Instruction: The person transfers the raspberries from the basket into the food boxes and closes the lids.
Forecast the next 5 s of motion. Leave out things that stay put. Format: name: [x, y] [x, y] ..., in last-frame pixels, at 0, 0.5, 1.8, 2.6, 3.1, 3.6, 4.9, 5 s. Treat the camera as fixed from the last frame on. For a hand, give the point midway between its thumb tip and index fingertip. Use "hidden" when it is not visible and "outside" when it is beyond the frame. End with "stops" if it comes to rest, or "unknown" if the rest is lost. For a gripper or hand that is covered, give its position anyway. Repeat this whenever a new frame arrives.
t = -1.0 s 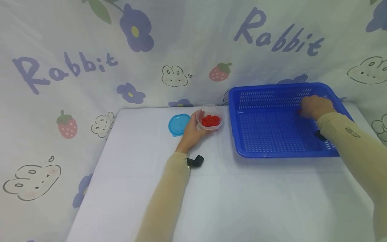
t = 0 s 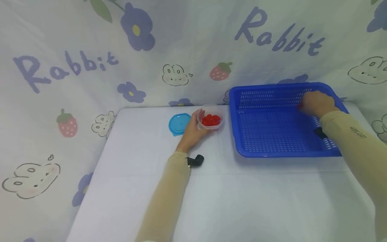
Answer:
red raspberry: [300, 106] [285, 103] [254, 101] [237, 102] [227, 104] [219, 107] hidden hidden
right hand: [297, 108] [280, 104] [248, 103] [231, 104] [220, 106] [213, 109] [213, 113] [213, 113]

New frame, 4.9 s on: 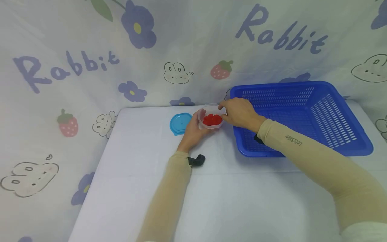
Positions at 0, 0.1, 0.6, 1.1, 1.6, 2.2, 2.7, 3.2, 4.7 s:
left hand: [203, 118] [203, 118] [201, 116] [194, 115] [180, 111] [164, 111] [161, 113] [164, 118] [160, 116]
right hand: [214, 113] [214, 113] [214, 113] [212, 112] [202, 117] [185, 135] [172, 131] [172, 127] [173, 124]

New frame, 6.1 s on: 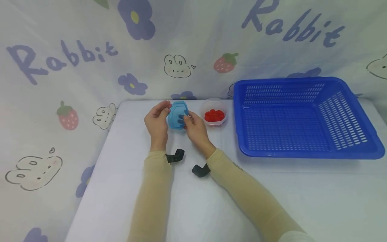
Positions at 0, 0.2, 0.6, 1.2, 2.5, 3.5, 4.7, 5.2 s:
light blue plastic lid: [178, 116] [179, 114] [179, 111] [186, 107] [210, 109] stops
left hand: [161, 104] [157, 106] [160, 109] [166, 107] [191, 108] [195, 108] stops
right hand: [178, 113] [179, 112] [180, 110] [189, 103] [211, 104] [215, 105] [219, 103] [215, 103]

